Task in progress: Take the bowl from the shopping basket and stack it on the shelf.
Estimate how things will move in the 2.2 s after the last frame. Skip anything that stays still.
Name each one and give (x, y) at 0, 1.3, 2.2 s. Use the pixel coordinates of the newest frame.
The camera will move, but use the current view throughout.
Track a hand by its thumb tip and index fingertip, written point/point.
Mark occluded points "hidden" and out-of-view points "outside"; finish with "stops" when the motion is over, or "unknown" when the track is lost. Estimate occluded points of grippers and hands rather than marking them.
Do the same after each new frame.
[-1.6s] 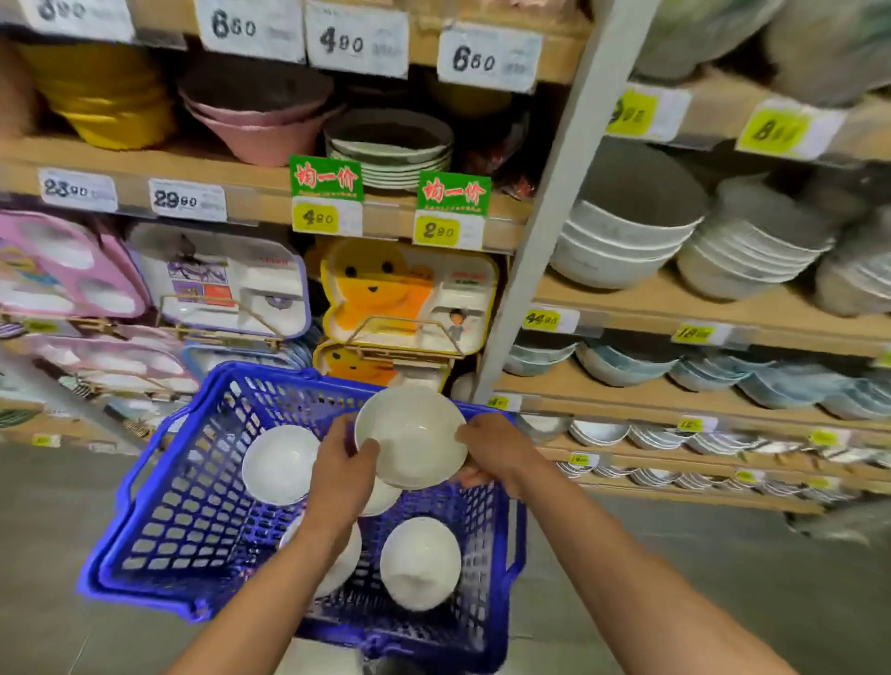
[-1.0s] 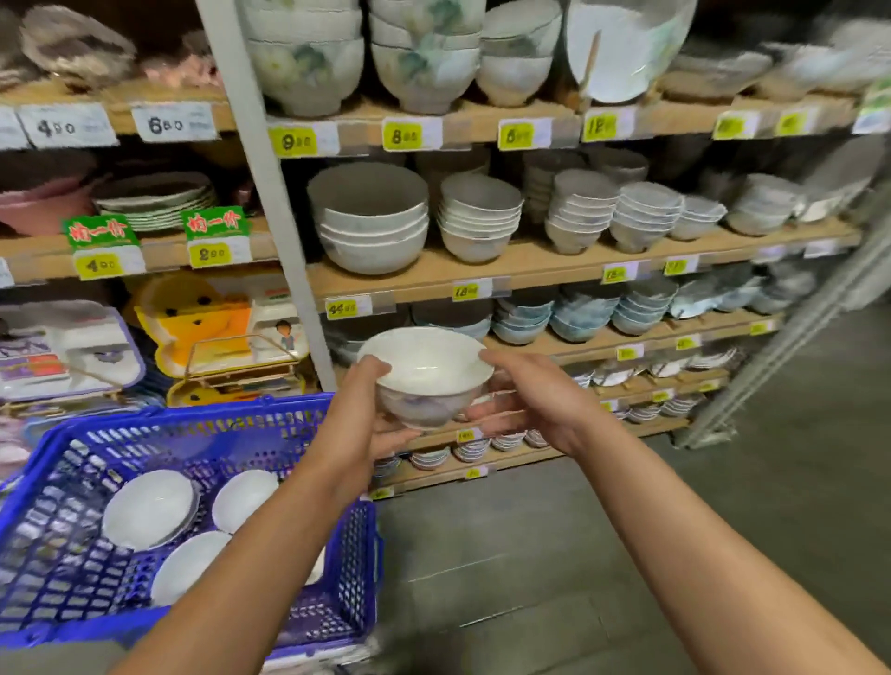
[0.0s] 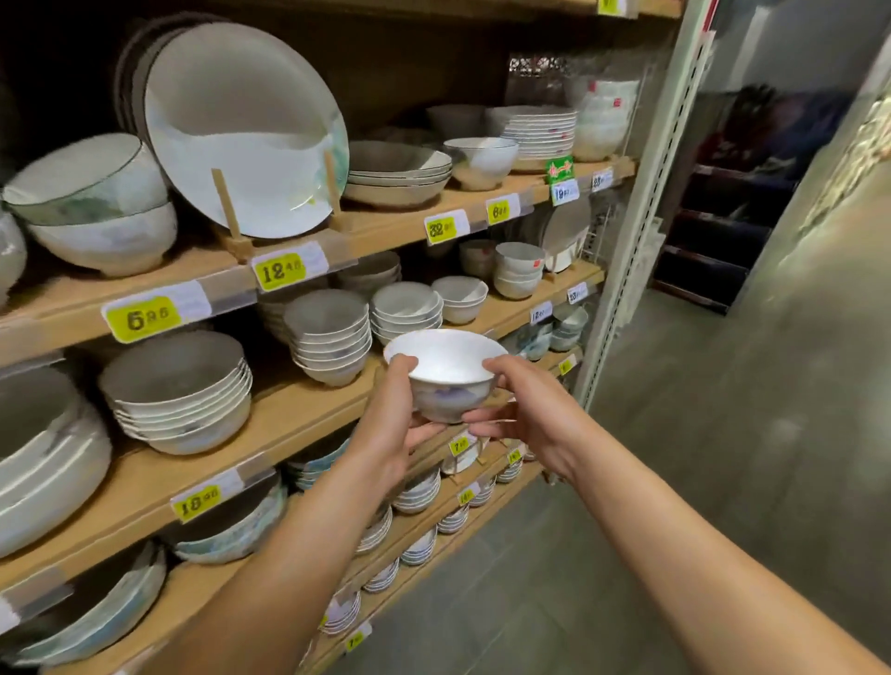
small white bowl with blue motif: (445, 373) (396, 290) (405, 293)
left hand: (414, 358)/(419, 357) (380, 299)/(384, 313) (435, 334)/(392, 308)
right hand: (480, 363)/(477, 364) (431, 276)/(420, 287) (420, 322)/(424, 286)

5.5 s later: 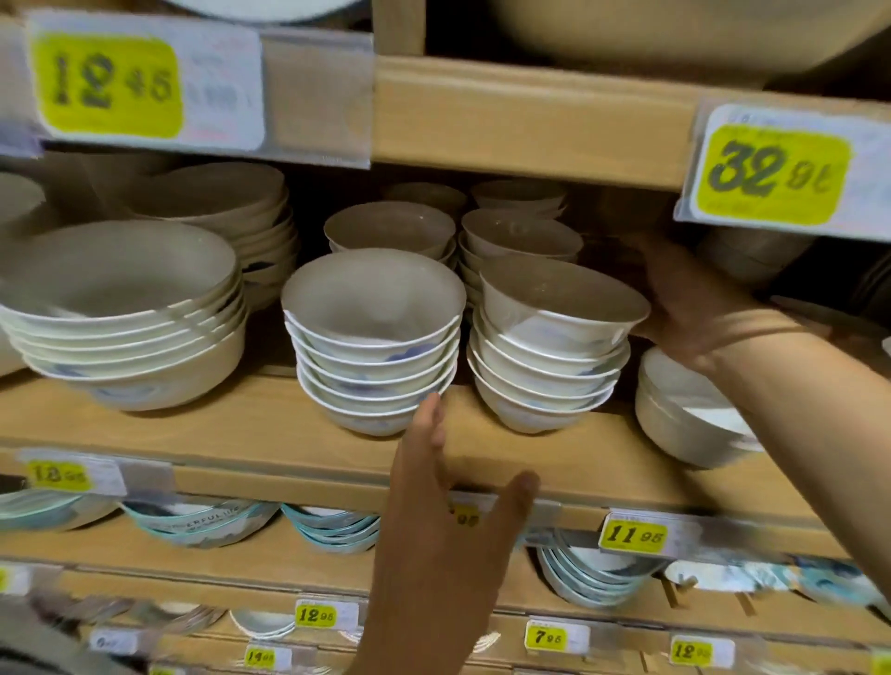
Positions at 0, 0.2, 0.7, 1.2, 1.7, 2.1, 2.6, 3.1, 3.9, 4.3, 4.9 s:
left hand: (554, 484)/(451, 384) (510, 529)/(415, 402) unknown
right hand: (608, 225)/(579, 238) (689, 294)/(657, 294) unknown

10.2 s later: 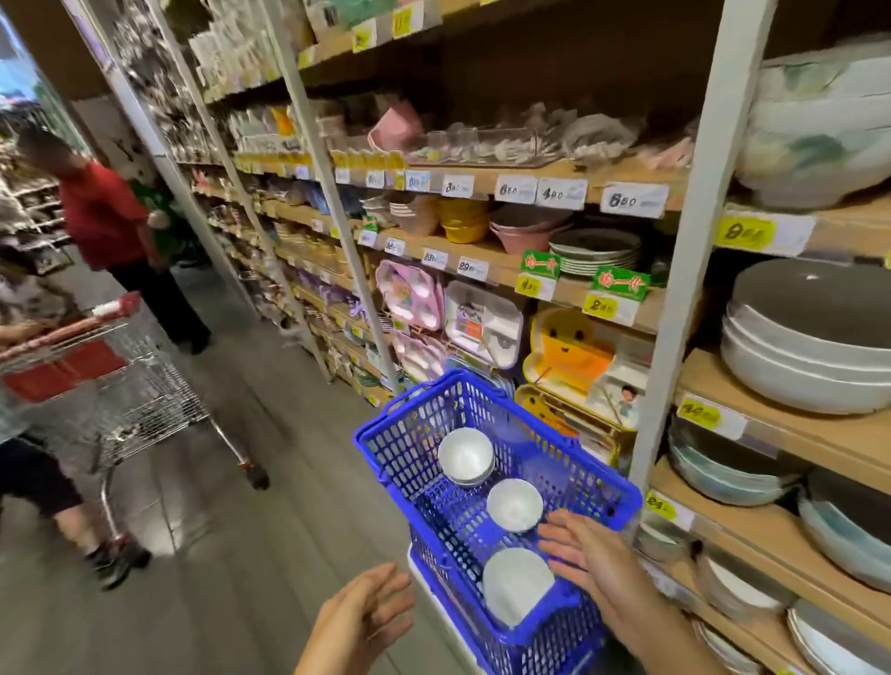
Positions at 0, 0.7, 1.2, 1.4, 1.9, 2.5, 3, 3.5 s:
white bowl with blue motif: (465, 454) (465, 454) (465, 451) (465, 450) (466, 402) (560, 485) outside hidden
left hand: (391, 577)/(402, 575) (422, 424)/(429, 429) (454, 448)/(455, 447) (458, 448)/(458, 446) (456, 389)/(465, 373) (544, 435)/(577, 446) outside unknown
right hand: (558, 515)/(543, 523) (497, 449)/(493, 453) (478, 451)/(489, 464) (482, 454)/(491, 463) (493, 418)/(494, 413) (591, 501)/(600, 487) outside unknown

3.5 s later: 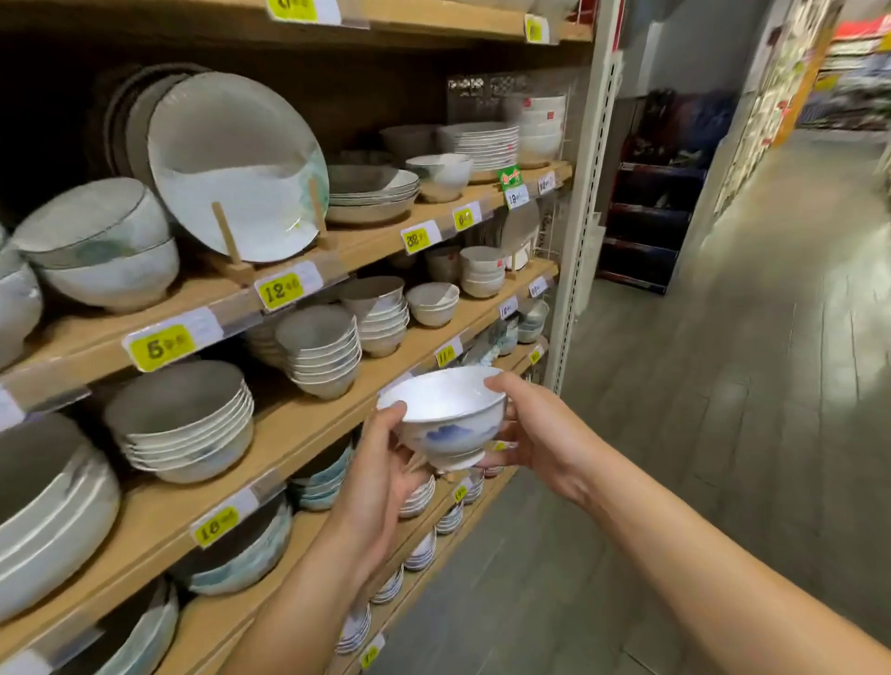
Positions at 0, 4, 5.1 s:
left hand: (406, 407)/(423, 395) (352, 303)/(335, 321) unknown
right hand: (484, 384)/(463, 389) (399, 266)/(393, 267) outside

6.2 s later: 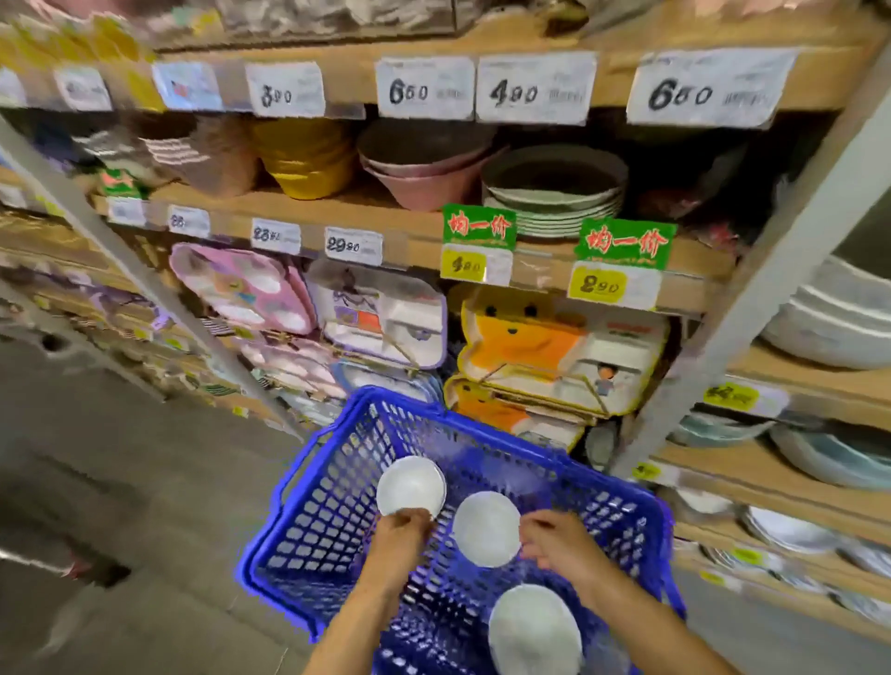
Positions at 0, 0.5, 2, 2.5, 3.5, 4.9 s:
white ceramic bowl: (535, 633) (531, 640) outside hidden outside outside
left hand: (422, 521)/(433, 532) (492, 643)/(490, 648) outside unknown
right hand: (522, 536)/(516, 540) (553, 612)/(558, 595) outside unknown

